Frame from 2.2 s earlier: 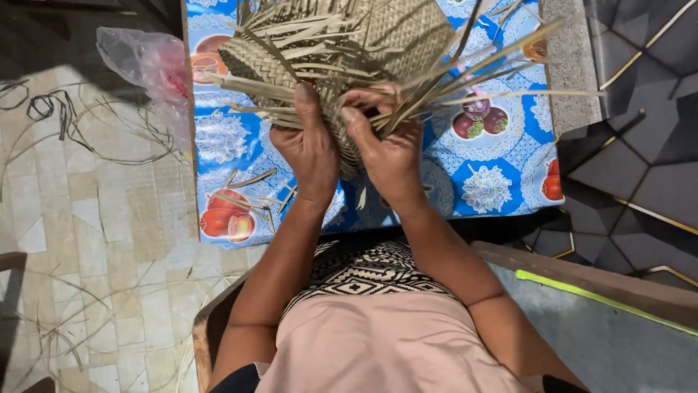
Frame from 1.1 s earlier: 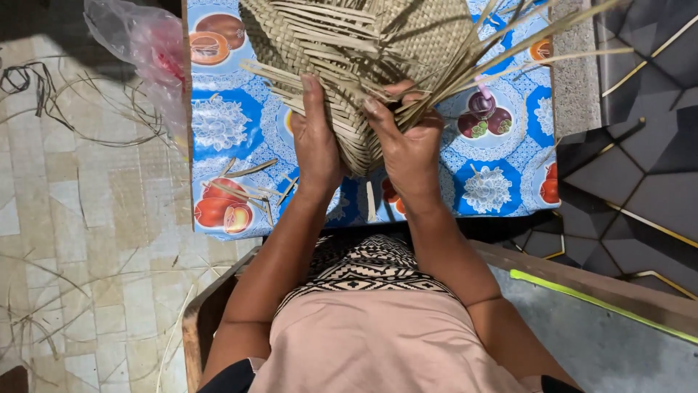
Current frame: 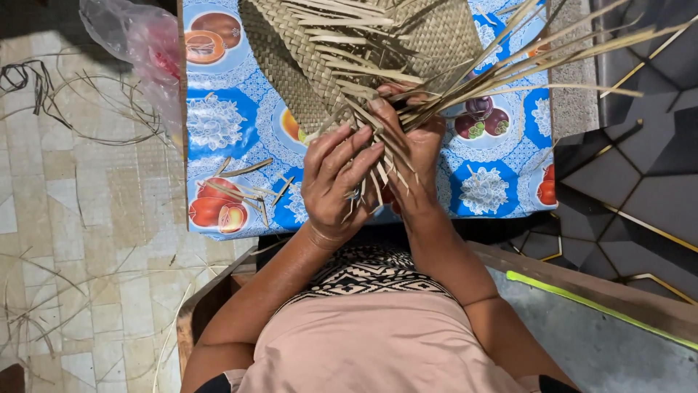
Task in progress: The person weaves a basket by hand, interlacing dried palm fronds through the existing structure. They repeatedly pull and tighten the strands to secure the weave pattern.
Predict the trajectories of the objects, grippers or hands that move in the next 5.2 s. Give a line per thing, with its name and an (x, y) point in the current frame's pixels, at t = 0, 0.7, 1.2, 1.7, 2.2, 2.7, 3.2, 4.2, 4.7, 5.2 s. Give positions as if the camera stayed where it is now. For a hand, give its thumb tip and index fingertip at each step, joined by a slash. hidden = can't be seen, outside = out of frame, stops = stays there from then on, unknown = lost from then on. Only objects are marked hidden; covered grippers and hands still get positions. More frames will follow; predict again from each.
woven palm frond basket: (358, 60) (366, 67) (374, 64) (348, 63) (341, 66) (348, 64) (348, 66) (350, 66) (358, 73) (355, 66)
left hand: (375, 168)/(384, 148) (351, 262)/(347, 157) (373, 110)/(369, 95) (307, 85)/(307, 142) (309, 94)/(326, 141) (314, 113)/(343, 127) (328, 113)/(345, 105) (317, 96)/(326, 156) (338, 147)/(338, 135) (308, 91)/(311, 125)
right hand: (374, 108)/(389, 89) (408, 106)/(411, 96) (420, 132)/(410, 133) (361, 112)/(358, 112) (355, 125)/(358, 117) (352, 117)/(359, 111) (354, 120)/(364, 107) (357, 123)/(366, 111) (416, 115)/(406, 96) (350, 107)/(362, 93)

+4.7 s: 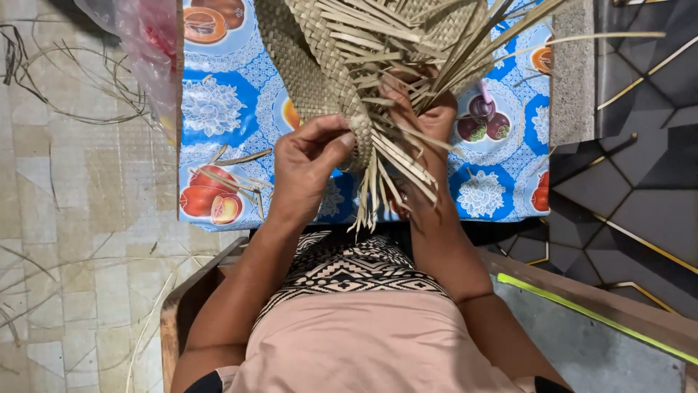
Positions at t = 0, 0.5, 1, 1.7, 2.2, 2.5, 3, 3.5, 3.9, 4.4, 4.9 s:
woven palm frond basket: (369, 63) (371, 55) (328, 37) (327, 63) (333, 68) (331, 68) (337, 63) (332, 63) (338, 48) (350, 48) (356, 43)
small pink cutter: (483, 90) (483, 90) (473, 71) (518, 183) hidden hidden hidden (474, 101) (472, 122) stops
left hand: (349, 139)/(350, 127) (321, 78)/(321, 115) (305, 63)/(314, 105) (331, 93)/(360, 136) (344, 102)/(365, 147) (347, 103)/(366, 146) (345, 100)/(359, 146) (329, 85)/(346, 128) (336, 66)/(350, 106) (370, 81)/(360, 123) (379, 118)/(366, 103)
right hand: (422, 110)/(412, 90) (362, 98)/(375, 84) (466, 80)/(494, 47) (567, 170)/(545, 172) (411, 125)/(392, 117) (403, 122)/(388, 118) (399, 131)/(381, 121) (482, 87)/(478, 82) (541, 89)/(537, 79) (383, 119)/(387, 104) (384, 91)/(381, 88)

